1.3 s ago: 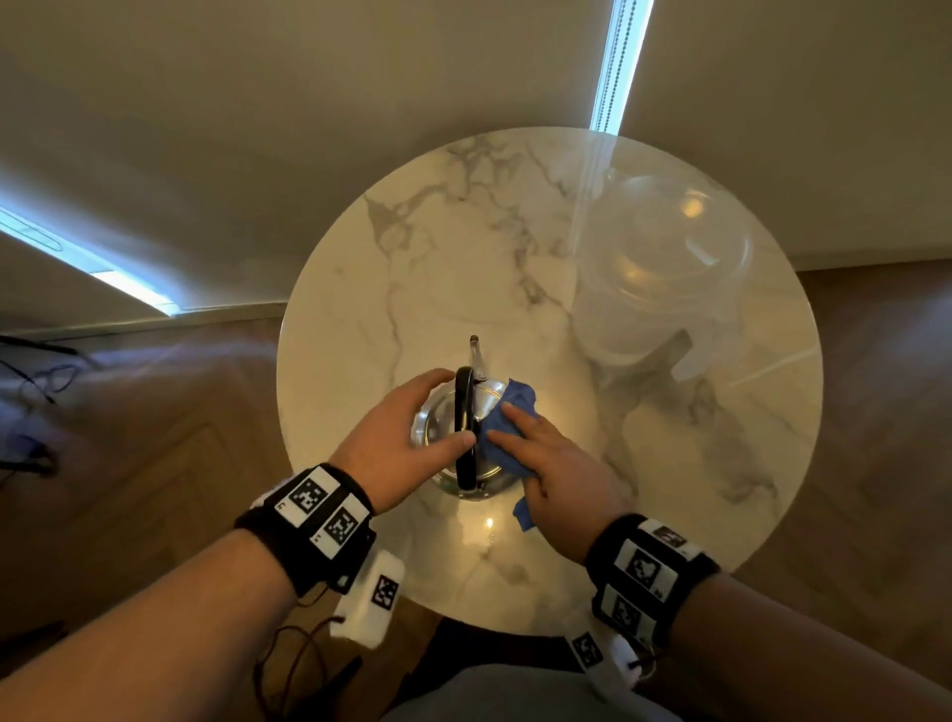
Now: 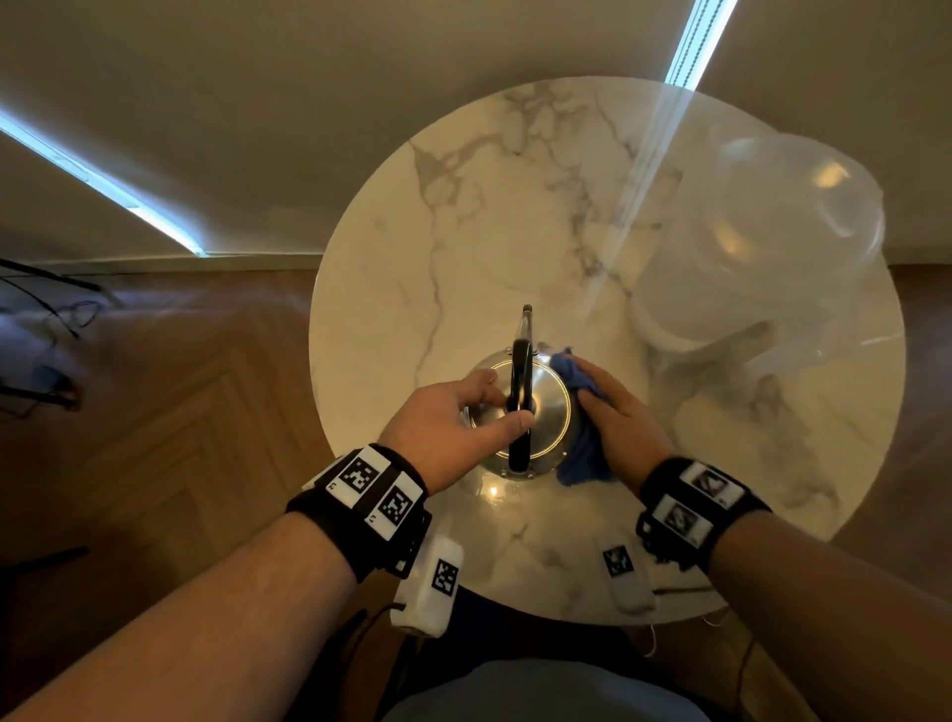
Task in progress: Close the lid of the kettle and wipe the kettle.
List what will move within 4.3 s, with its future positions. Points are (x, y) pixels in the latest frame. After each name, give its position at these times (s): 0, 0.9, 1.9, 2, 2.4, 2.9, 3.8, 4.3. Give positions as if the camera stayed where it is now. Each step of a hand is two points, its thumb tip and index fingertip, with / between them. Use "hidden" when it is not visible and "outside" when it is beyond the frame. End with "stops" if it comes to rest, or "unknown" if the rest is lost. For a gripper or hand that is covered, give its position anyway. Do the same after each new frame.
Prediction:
steel kettle with black handle: (519, 414) (520, 410) (522, 414) (522, 416) (524, 415) (539, 366) (518, 290) (518, 290)
blue cloth: (580, 423) (575, 456) (567, 491) (574, 511) (651, 501) (690, 479) (718, 493) (790, 470)
left hand: (527, 419)/(516, 407) (516, 415)/(520, 414) (518, 422)/(496, 383) (516, 420)/(503, 350) (496, 412)/(520, 418) (549, 332)/(546, 323) (710, 446)/(708, 440) (761, 422)/(766, 396)
right hand: (579, 390)/(562, 358) (588, 443)/(579, 395) (588, 477)/(586, 420) (589, 490)/(586, 441) (662, 471)/(632, 423) (693, 447)/(685, 444) (757, 450)/(745, 419) (827, 537)/(837, 498)

